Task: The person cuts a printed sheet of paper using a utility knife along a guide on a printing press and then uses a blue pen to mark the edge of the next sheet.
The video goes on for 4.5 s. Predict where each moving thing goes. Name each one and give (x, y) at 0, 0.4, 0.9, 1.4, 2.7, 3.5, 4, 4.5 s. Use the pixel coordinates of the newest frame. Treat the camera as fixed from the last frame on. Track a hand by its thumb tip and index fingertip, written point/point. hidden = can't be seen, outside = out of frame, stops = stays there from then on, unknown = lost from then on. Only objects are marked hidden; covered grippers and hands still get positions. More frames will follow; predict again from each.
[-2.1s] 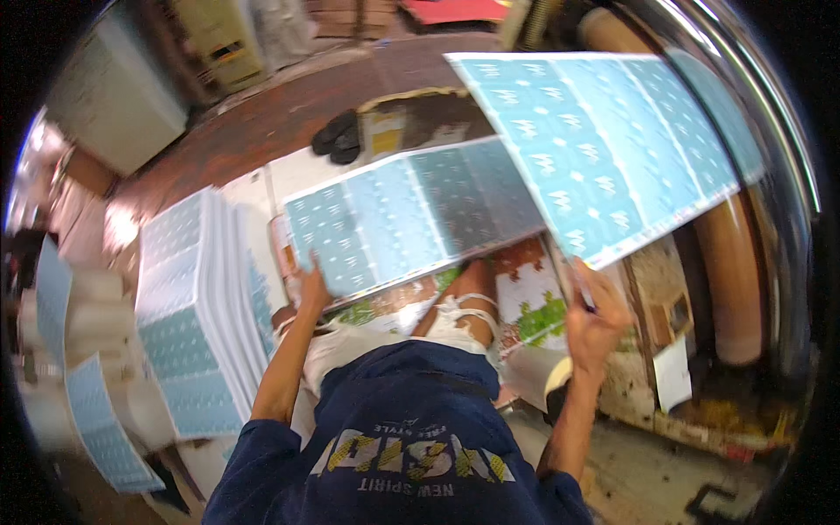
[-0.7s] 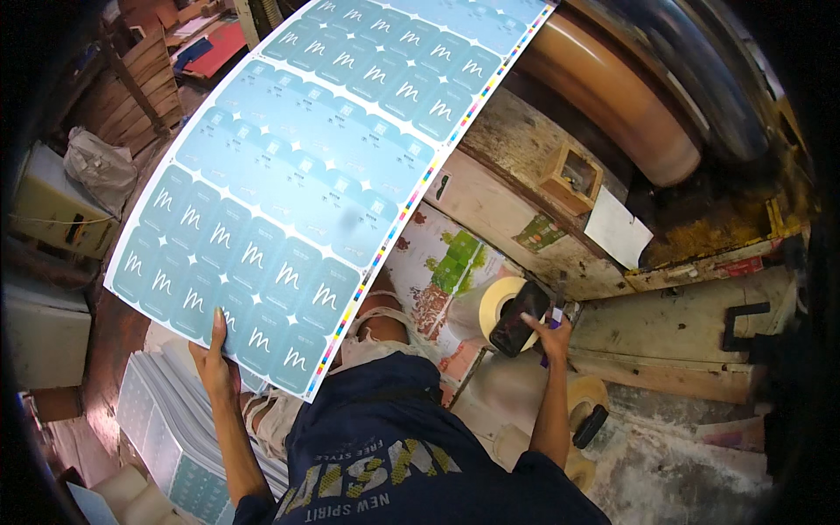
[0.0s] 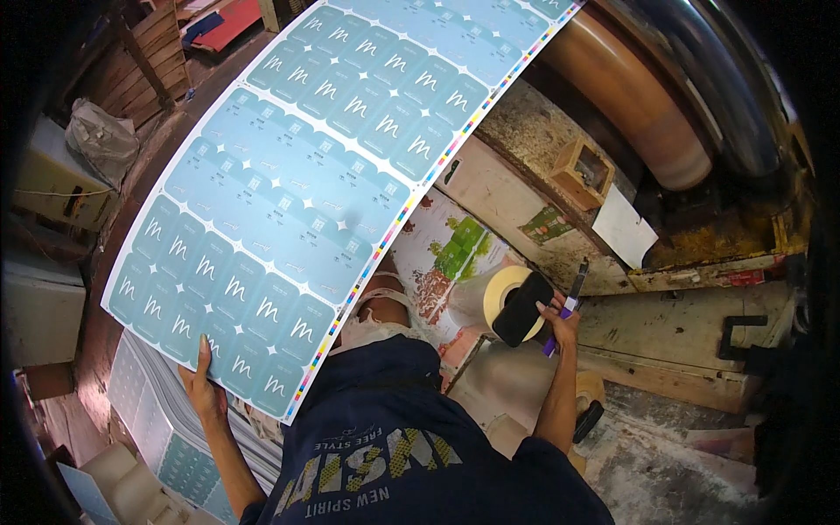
purple utility knife: (568, 306) (582, 290) (605, 254) (542, 112) (545, 55) (363, 302) (548, 366) (563, 391)
blue printed sheet: (322, 151) (341, 133) (331, 155) (319, 166) (308, 184) (214, 420) stops
blue printed sheet: hidden hidden outside outside outside (382, 136) (344, 231) (338, 238)
left hand: (202, 342)/(192, 330) (201, 358)/(190, 345) (195, 369)/(183, 359) (195, 389)/(181, 379) (198, 386)/(193, 391) (239, 324)/(217, 311) (258, 323)/(250, 305) (251, 358)/(244, 342)
right hand: (539, 304)/(553, 293) (554, 282)/(569, 284) (600, 237)/(588, 247) (551, 103)/(542, 100) (550, 58)/(538, 43) (386, 309)/(358, 270) (520, 365)/(524, 362) (544, 383)/(549, 380)

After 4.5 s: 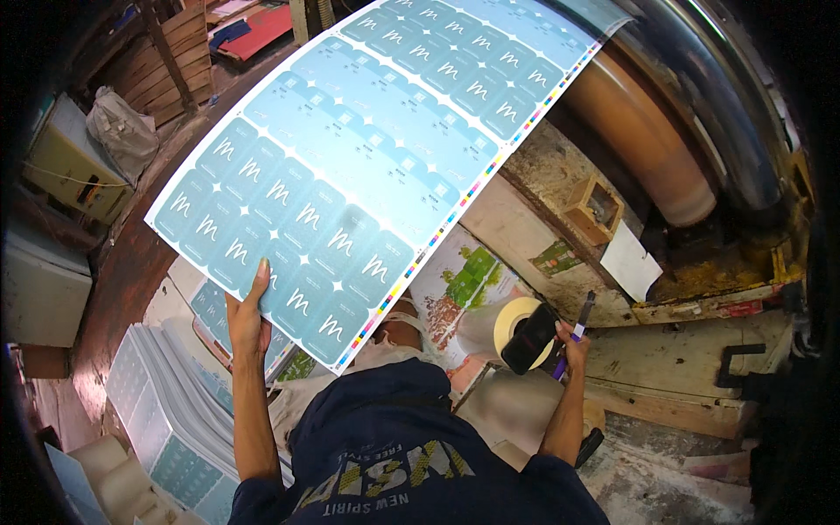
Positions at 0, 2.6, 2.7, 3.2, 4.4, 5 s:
purple utility knife: (576, 333) (580, 279) (589, 276) (528, 156) (506, 126) (445, 205)
blue printed sheet: (381, 138) (279, 214) (280, 219) (254, 247) (290, 181) (261, 178)
blue printed sheet: hidden (505, 16) (504, 17) (503, 28) (515, 8) (472, 28)
left hand: (265, 266)/(254, 253) (174, 381)/(163, 378) (175, 384)/(164, 380) (160, 403)/(154, 394) (203, 281)/(195, 284) (350, 91)/(336, 91)
right hand: (559, 324)/(561, 322) (553, 273)/(568, 263) (568, 264)/(579, 262) (532, 149)/(533, 139) (515, 137)/(500, 105) (460, 205)/(445, 167)

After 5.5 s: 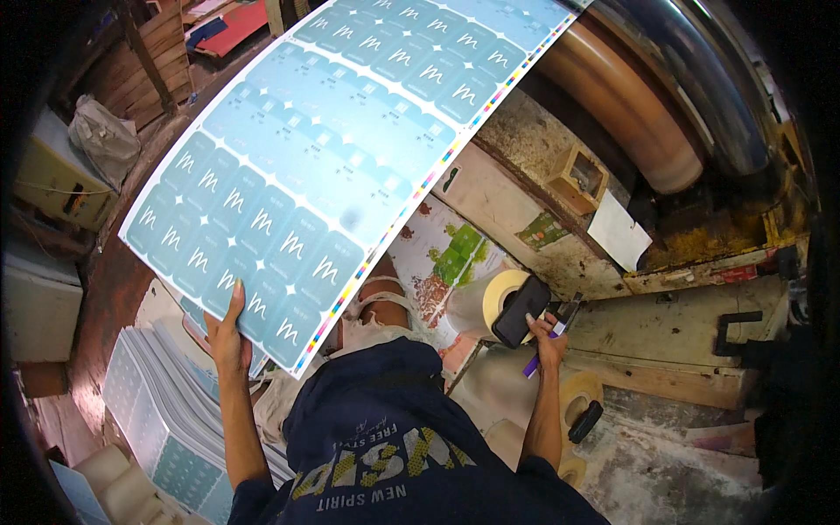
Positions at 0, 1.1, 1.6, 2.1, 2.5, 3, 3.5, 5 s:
purple utility knife: (554, 333) (596, 188) (539, 99) (530, 79) (459, 103) (424, 152) (378, 207) (389, 242)
blue printed sheet: (348, 131) (347, 167) (328, 186) (316, 218) (255, 283) (277, 252) (272, 245) (123, 407)
blue printed sheet: hidden outside outside (506, 2) (421, 25) (386, 59) (348, 98) (432, 37)
left hand: (238, 287)/(228, 272) (232, 346)/(223, 338) (229, 365)/(217, 354) (229, 388)/(215, 373) (176, 430)/(171, 422) (208, 357)/(202, 351) (247, 364)/(198, 351) (209, 101)/(132, 123)
right hand: (531, 319)/(545, 315) (603, 175)/(593, 174) (545, 85)/(536, 88) (548, 88)/(532, 59) (460, 118)/(451, 104) (421, 165)/(411, 145) (379, 223)/(368, 193) (388, 249)/(367, 213)

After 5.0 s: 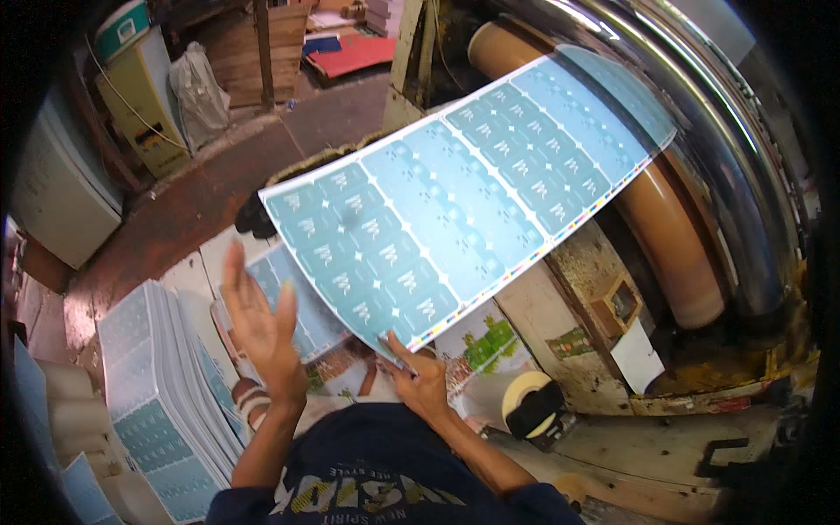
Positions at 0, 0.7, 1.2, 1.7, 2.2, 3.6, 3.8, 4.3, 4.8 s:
purple utility knife: (398, 362) (387, 392) (582, 285) (554, 290) (516, 265) (415, 346) (391, 343) (357, 375) (360, 388)
blue printed sheet: (479, 197) (330, 313) (323, 319) (315, 328) (297, 337) (302, 314) (303, 316) (230, 378) (230, 378)
blue printed sheet: hidden hidden (538, 161) (525, 169) (517, 167) (448, 231) (433, 240) (418, 257) (441, 229)
left hand: (293, 290)/(231, 251) (252, 394)/(253, 384) (234, 407)/(236, 394) (231, 415)/(231, 404) (220, 426)/(220, 417) (266, 398)/(229, 369) (269, 396)/(228, 372) (314, 358)/(326, 327) (338, 350)/(336, 334)
right hand: (396, 365)/(388, 338) (378, 402)/(381, 379) (592, 272)/(582, 267) (534, 289)/(545, 281) (549, 286)/(532, 250) (419, 355)/(412, 329) (406, 356)/(394, 330) (375, 387)/(361, 358) (366, 398)/(360, 372)

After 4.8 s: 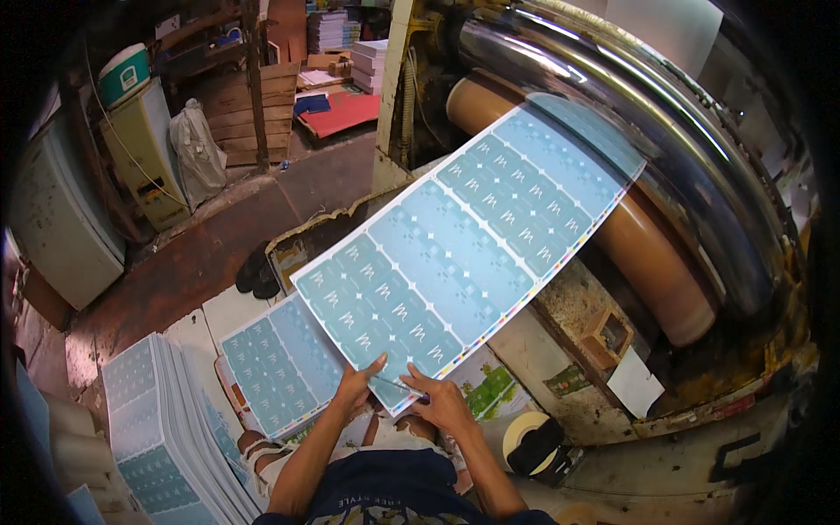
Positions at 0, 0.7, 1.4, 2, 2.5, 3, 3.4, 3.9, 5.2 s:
purple utility knife: (409, 390) (587, 277) (590, 245) (590, 235) (560, 235) (545, 254) (523, 290) (490, 317) (348, 428)
blue printed sheet: (472, 236) (465, 250) (437, 276) (406, 308) (356, 338) (359, 318) (360, 318) (234, 363) (234, 363)
blue printed sheet: hidden hidden (570, 158) (563, 176) (539, 186) (522, 191) (516, 206) (505, 220) (417, 261)
left hand: (383, 356)/(377, 345) (362, 384)/(353, 375) (320, 407)/(308, 397) (302, 423)/(296, 414) (268, 423)/(262, 420) (280, 382)/(272, 378) (304, 419)/(273, 388) (338, 375)/(174, 265) (328, 387)/(324, 375)
right hand: (416, 399)/(409, 373) (589, 269)/(583, 267) (595, 232)/(588, 238) (597, 235)/(588, 220) (566, 249)/(560, 240) (554, 272)/(546, 253) (530, 299)/(520, 278) (495, 327)/(488, 303) (361, 434)/(346, 410)

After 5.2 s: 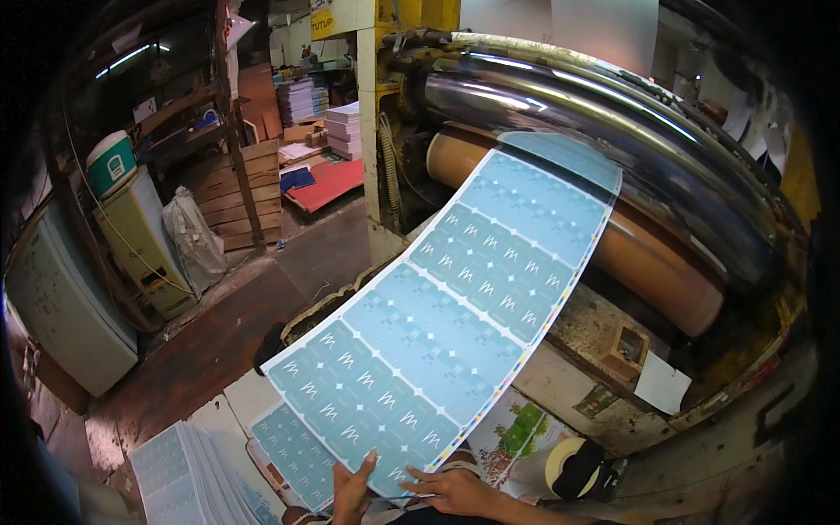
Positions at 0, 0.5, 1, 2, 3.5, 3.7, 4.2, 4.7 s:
purple utility knife: (409, 497) (609, 267) (581, 316) (568, 260) (527, 365) (502, 380) (484, 414) (508, 401)
blue printed sheet: (453, 302) (445, 331) (415, 364) (351, 404) (351, 397) (337, 411) (312, 403) (312, 403)
blue printed sheet: hidden (554, 180) (543, 192) (535, 209) (525, 231) (515, 231) (521, 222) (506, 246)
left hand: (375, 457)/(366, 445) (331, 476)/(321, 461) (302, 507)/(291, 490) outside/(251, 521) (313, 504)/(274, 468) (318, 501)/(272, 470) (407, 382)/(422, 379) (406, 383)/(390, 376)
right hand: (425, 501)/(403, 479) (614, 254)/(610, 251) (571, 289)/(571, 285) (586, 275)/(568, 263) (534, 371)/(518, 344) (514, 388)/(500, 359) (508, 419)/(486, 389) (527, 412)/(506, 399)

